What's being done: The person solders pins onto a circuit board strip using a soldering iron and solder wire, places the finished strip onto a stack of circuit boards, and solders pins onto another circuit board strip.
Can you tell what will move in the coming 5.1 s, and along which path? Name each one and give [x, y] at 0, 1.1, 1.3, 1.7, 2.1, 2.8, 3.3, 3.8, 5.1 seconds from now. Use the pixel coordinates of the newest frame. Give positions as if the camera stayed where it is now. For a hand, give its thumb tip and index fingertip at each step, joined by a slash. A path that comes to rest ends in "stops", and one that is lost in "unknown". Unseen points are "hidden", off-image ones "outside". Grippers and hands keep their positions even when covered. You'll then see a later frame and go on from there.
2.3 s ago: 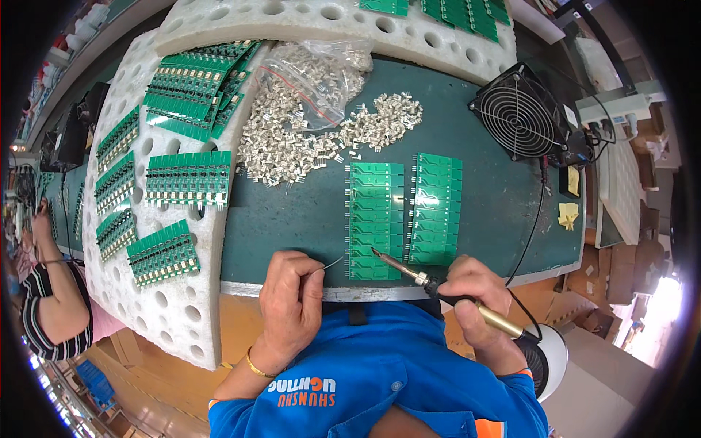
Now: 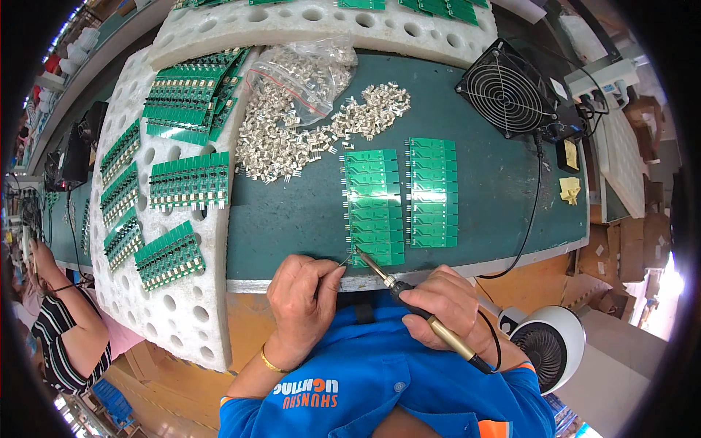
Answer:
right hand: [395, 319]/[404, 295] [391, 331]/[399, 303] [390, 331]/[399, 304] [389, 330]/[398, 306] [391, 333]/[399, 307] [392, 334]/[400, 305] [398, 326]/[406, 304] [399, 325]/[405, 307] [394, 329]/[403, 307]

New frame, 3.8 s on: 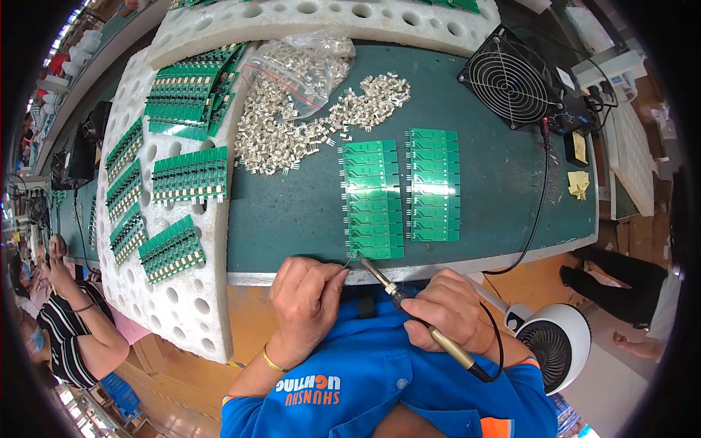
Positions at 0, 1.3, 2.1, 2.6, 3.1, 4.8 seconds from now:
soldering iron: [412, 307] [410, 307] [403, 313] [403, 315] [402, 317] [407, 309]
right hand: [398, 320]/[404, 302] [394, 324]/[403, 302] [380, 332]/[396, 308] unknown

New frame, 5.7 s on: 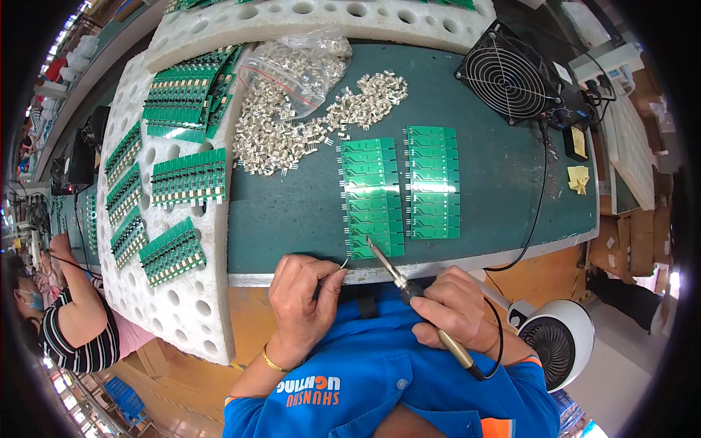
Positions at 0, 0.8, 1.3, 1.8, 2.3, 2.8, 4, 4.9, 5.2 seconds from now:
soldering iron: [417, 299] [393, 250] [404, 253] [393, 251] [480, 248] [509, 148] [487, 114] [478, 117] [480, 115]
solder wire: [344, 264] [317, 251] hidden hidden hidden hidden hidden hidden hidden
green circuit board strip: [371, 197] [371, 197] [371, 197] [362, 187] [382, 171] [412, 150] [404, 143] stops
left hand: [341, 271]/[332, 271] [329, 252]/[323, 237] [348, 261]/[343, 238] [363, 249]/[368, 242] [348, 236]/[356, 240] [367, 210]/[368, 232] [361, 193]/[363, 210] [354, 195]/[354, 216] [355, 193]/[355, 213]
right hand: [400, 324]/[408, 303] [392, 267]/[381, 267] [393, 270]/[383, 274] [381, 265]/[372, 269] [430, 267]/[435, 247] [454, 173]/[483, 164] [447, 134]/[472, 118] stops

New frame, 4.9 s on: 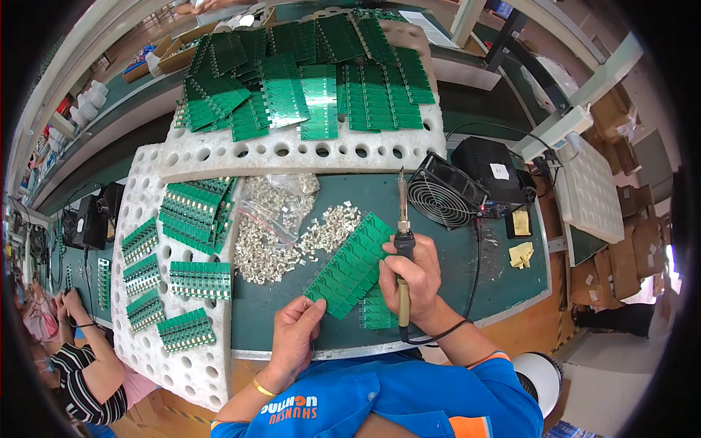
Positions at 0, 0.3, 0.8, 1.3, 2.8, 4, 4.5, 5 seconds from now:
soldering iron: [404, 246] [406, 245] [407, 247] [429, 232] [383, 330] [377, 337] [387, 336] [389, 329]
green circuit board strip: [352, 265] [351, 264] [353, 267] [363, 269] [346, 280] stops
left hand: [321, 300]/[322, 314] [322, 298]/[322, 312] [330, 304]/[330, 306] [342, 318]/[342, 308] [344, 316]/[339, 289] stops
right hand: [380, 259]/[389, 255] [381, 257]/[391, 254] [381, 259]/[392, 256] [402, 241]/[417, 236] [381, 366]/[373, 337] [372, 352]/[366, 343] [381, 353]/[376, 343] [382, 347]/[379, 336]

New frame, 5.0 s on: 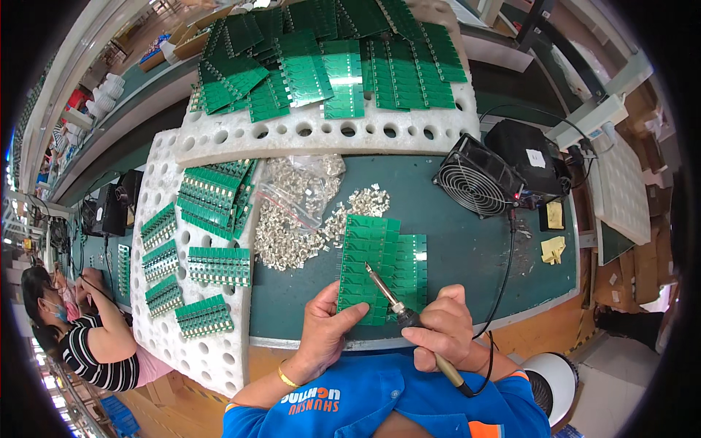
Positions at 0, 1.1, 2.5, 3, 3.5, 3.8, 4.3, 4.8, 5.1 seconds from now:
soldering iron: [413, 325] [420, 314] [459, 292] [461, 293] [445, 320] [435, 329] [460, 309] [457, 289] [450, 285]
solder wire: hidden hidden hidden [291, 126] [413, 333] [408, 346] [405, 340] [351, 278] [355, 264]
green circuit board strip: [368, 269] [367, 272] [338, 4] hidden hidden hidden hidden hidden hidden
left hand: [365, 307]/[364, 277] [363, 307]/[362, 280] outside/[320, 6] [309, 24]/[316, 21] [408, 330]/[407, 324] [406, 348]/[403, 340] [382, 348]/[380, 350] [341, 289]/[338, 295] [345, 274]/[343, 279]
right hand: [404, 344]/[402, 333] [411, 335]/[410, 321] [451, 305]/[452, 292] [446, 310]/[453, 295] [415, 337]/[433, 328] [408, 346]/[423, 340] [432, 331]/[451, 319] [444, 313]/[454, 285] [432, 288]/[441, 278]

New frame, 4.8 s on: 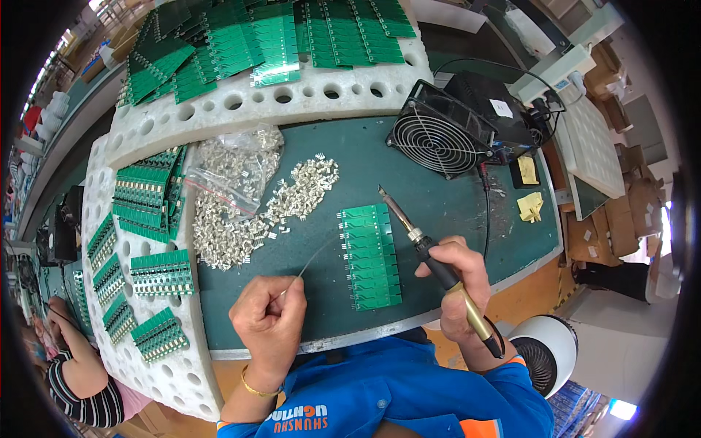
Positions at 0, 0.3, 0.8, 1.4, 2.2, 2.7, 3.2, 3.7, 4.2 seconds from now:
soldering iron: [436, 261] [426, 258] [405, 257] [403, 258] [402, 258] [400, 261] [395, 268] stops
solder wire: [306, 266] [309, 250] [311, 248] [314, 247] stops
left hand: [297, 282]/[294, 289] [299, 263]/[297, 269] [301, 262]/[302, 261] [305, 262]/[304, 262] [307, 262]/[308, 262] stops
right hand: [425, 292]/[432, 257] [405, 264]/[413, 251] [391, 259]/[394, 245] [387, 259]/[391, 247] [388, 259]/[390, 247] [384, 263]/[389, 249] [378, 274]/[385, 256] [376, 279]/[384, 259] [377, 281]/[384, 260]

